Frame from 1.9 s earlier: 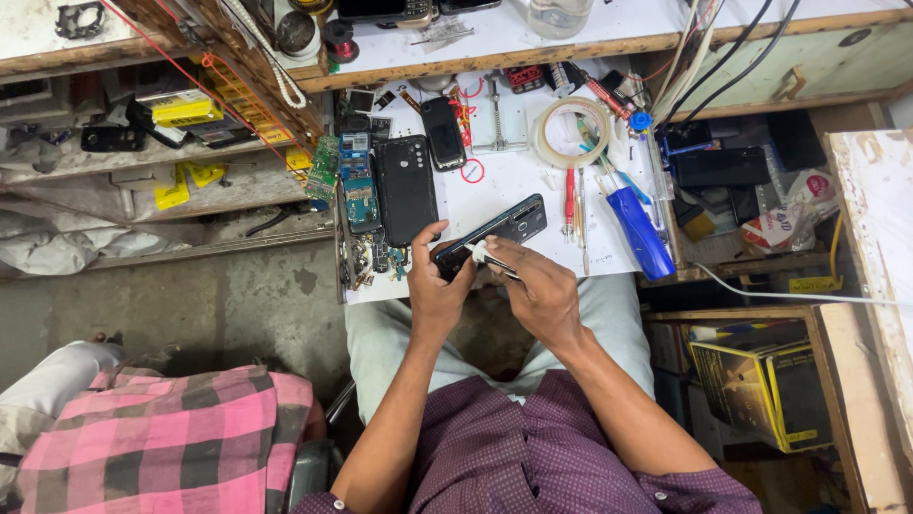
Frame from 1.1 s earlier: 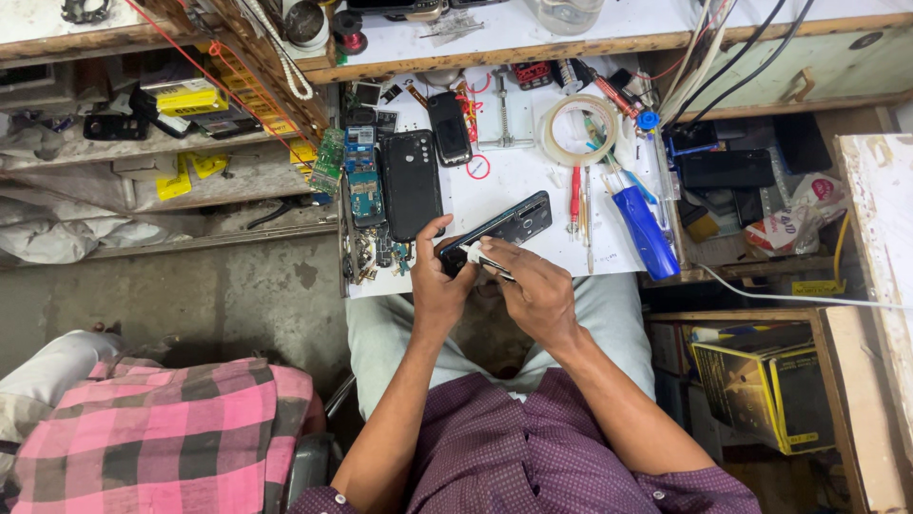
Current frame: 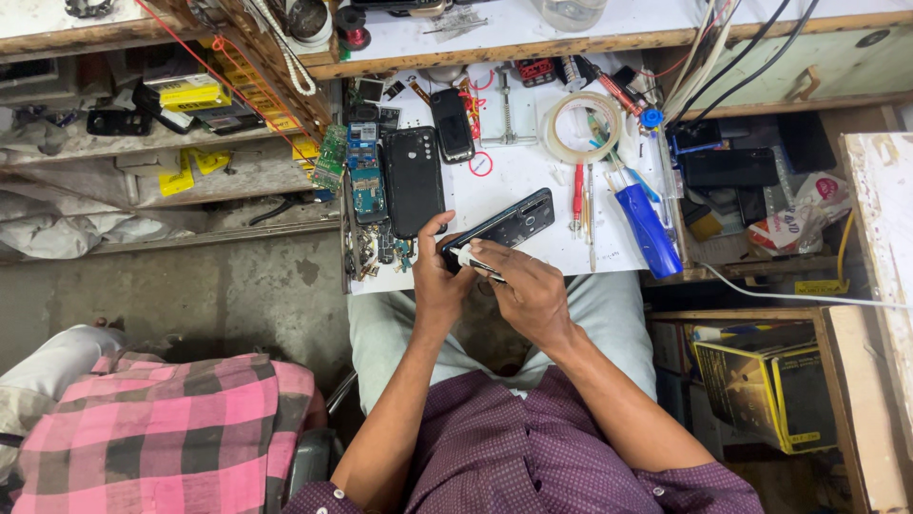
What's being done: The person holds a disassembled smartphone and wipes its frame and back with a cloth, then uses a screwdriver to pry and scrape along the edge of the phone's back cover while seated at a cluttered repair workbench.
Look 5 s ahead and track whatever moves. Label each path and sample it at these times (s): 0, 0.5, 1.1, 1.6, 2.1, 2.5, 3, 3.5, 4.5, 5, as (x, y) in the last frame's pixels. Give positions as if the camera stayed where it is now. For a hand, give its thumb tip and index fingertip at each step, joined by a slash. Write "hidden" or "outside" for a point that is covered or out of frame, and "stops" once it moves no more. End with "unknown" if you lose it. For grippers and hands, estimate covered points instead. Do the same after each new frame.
black smartphone without back cover: (498, 228) (496, 228) (488, 231) (485, 223) (483, 234) stops
black and white glue tube: (482, 267) (506, 261) (561, 231) (555, 224) (515, 209) (517, 205) (507, 208) (509, 208) (514, 208) (505, 217)
left hand: (479, 261)/(450, 214) (480, 252)/(448, 209) (469, 228)/(461, 215) (470, 227)/(446, 209) (472, 231)/(458, 209) stops
right hand: (489, 269)/(479, 250) (502, 265)/(499, 242) (549, 239)/(557, 216) (541, 232)/(547, 207) (504, 213)/(506, 187) (508, 210)/(510, 184) (501, 212)/(502, 187) (503, 213)/(506, 187) (506, 212)/(509, 185) (498, 217)/(498, 192)

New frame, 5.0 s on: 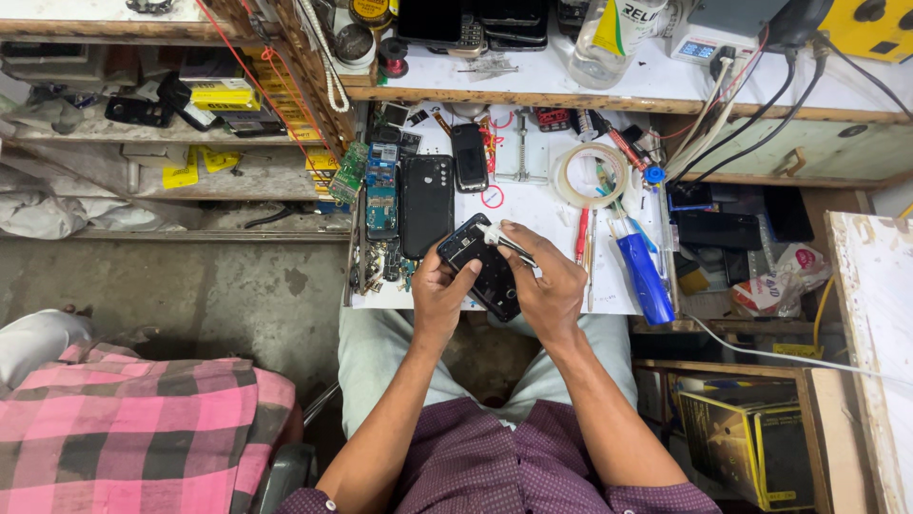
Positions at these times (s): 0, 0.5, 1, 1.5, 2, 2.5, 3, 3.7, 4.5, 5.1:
black and white glue tube: (514, 248) (503, 252) (499, 254) (496, 254) (492, 256) (480, 264) (478, 268) (503, 249) (509, 247) (514, 241)
right hand: (507, 248)/(510, 224) (500, 252)/(501, 228) (500, 255)/(500, 231) (496, 257)/(494, 233) (494, 259)/(490, 234) (484, 268)/(479, 246) (484, 273)/(476, 251) (500, 252)/(499, 228) (503, 250)/(505, 226) (508, 245)/(512, 223)

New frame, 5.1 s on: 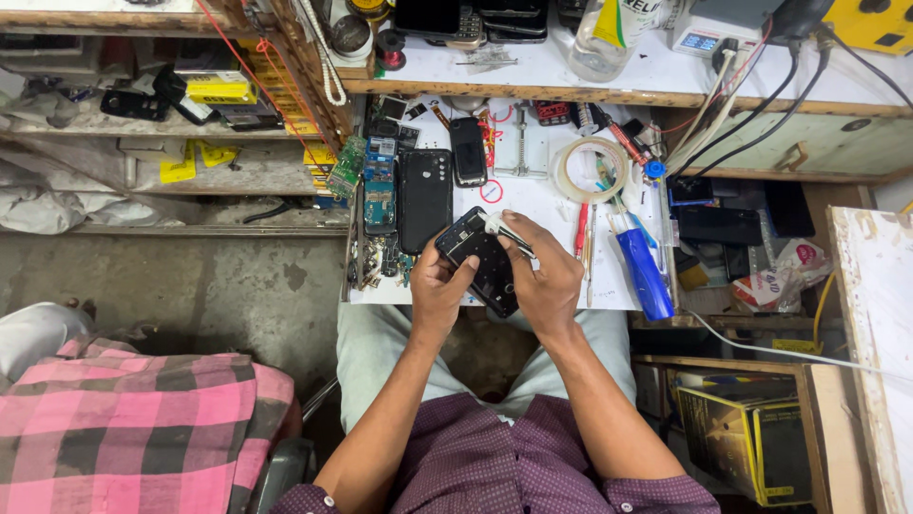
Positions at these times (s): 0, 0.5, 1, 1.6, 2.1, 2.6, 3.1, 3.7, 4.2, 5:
black and white glue tube: (512, 236) (517, 236) (524, 244) (515, 236) (515, 233) (505, 238) (502, 241) (539, 233) (572, 244) (554, 250)
left hand: (476, 257)/(463, 226) (475, 257)/(462, 227) (474, 255)/(463, 225) (493, 256)/(476, 227) (494, 257)/(478, 230) (494, 256)/(480, 230) (494, 257)/(480, 230) (490, 245)/(480, 226) (490, 269)/(490, 250) (474, 271)/(470, 232)
right hand: (506, 239)/(510, 217) (510, 237)/(515, 214) (519, 246)/(524, 222) (508, 241)/(511, 217) (509, 237)/(511, 213) (500, 244)/(500, 218) (496, 245)/(496, 221) (524, 238)/(530, 215) (554, 246)/(564, 226) (541, 251)/(551, 232)

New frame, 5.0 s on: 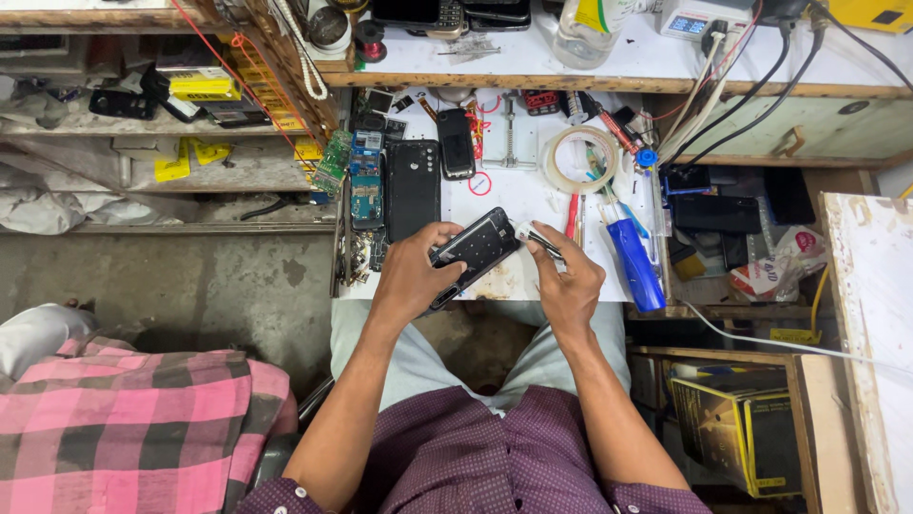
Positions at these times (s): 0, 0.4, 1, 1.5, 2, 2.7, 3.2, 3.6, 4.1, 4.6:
black and white glue tube: (542, 243) (540, 238) (539, 236) (541, 242) (527, 249) (522, 256) (528, 253) (523, 255) (511, 265) (501, 272)
right hand: (530, 244)/(539, 224) (528, 239)/(538, 220) (527, 237)/(536, 216) (530, 245)/(539, 224) (525, 252)/(528, 230) (517, 258)/(519, 234) (522, 257)/(524, 233) (519, 259)/(520, 235) (511, 269)/(508, 246) (502, 277)/(497, 253)

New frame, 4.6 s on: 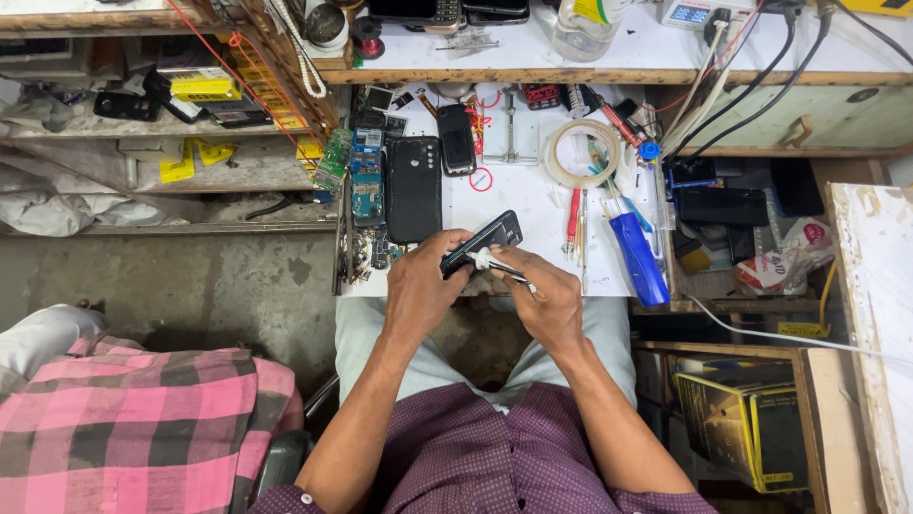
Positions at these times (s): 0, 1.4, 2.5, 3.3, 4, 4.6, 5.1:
black smartphone without back cover: (478, 247) (478, 246) (483, 255) (500, 246) (491, 251) stops
black and white glue tube: (504, 268) (502, 270) (617, 228) (602, 240) (431, 289) (419, 316) (436, 269)
small white glue cap: hidden hidden hidden hidden hidden (567, 197) (537, 262)
left hand: (468, 267)/(467, 235) (468, 268)/(466, 234) (477, 267)/(457, 230) (510, 275)/(468, 193) (420, 280)/(437, 257) (412, 302)/(427, 285) (453, 269)/(454, 244)
right hand: (505, 273)/(500, 249) (504, 275)/(495, 251) (634, 230)/(629, 209) (610, 243)/(618, 222) (557, 241)/(560, 234) (568, 197)/(575, 194) (537, 261)/(538, 245)

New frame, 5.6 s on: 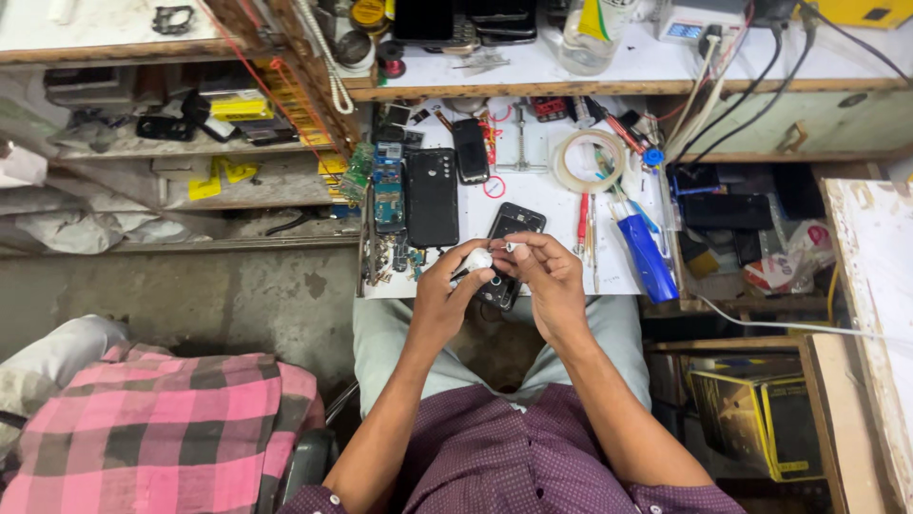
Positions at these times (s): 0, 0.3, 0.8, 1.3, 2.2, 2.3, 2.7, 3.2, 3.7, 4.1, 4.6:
black and white glue tube: (469, 267) (470, 262) (471, 263) (470, 262) (490, 273) (486, 274) (488, 288) (506, 280) (513, 290) (636, 143) (644, 137)
small white glue cap: (511, 247) (511, 246) (510, 247) (503, 251) (515, 268) (517, 266) (520, 288) (558, 281) (560, 305) (670, 180) hidden
left hand: (490, 272)/(485, 243) (493, 267)/(488, 239) (493, 267)/(490, 240) (494, 270)/(485, 237) (506, 287)/(499, 254) (507, 286)/(500, 257) (507, 300)/(505, 277) (486, 279)/(492, 269) (478, 258)/(488, 269) (414, 239)/(410, 225) (428, 259)/(410, 238)
right hand: (521, 247)/(510, 238) (520, 246)/(507, 236) (517, 247)/(506, 237) (519, 253)/(507, 241) (518, 264)/(524, 265) (518, 274)/(518, 264) (525, 292)/(523, 287) (557, 269)/(555, 283) (558, 299)/(552, 321) (668, 179)/(649, 193) (662, 120)/(665, 151)

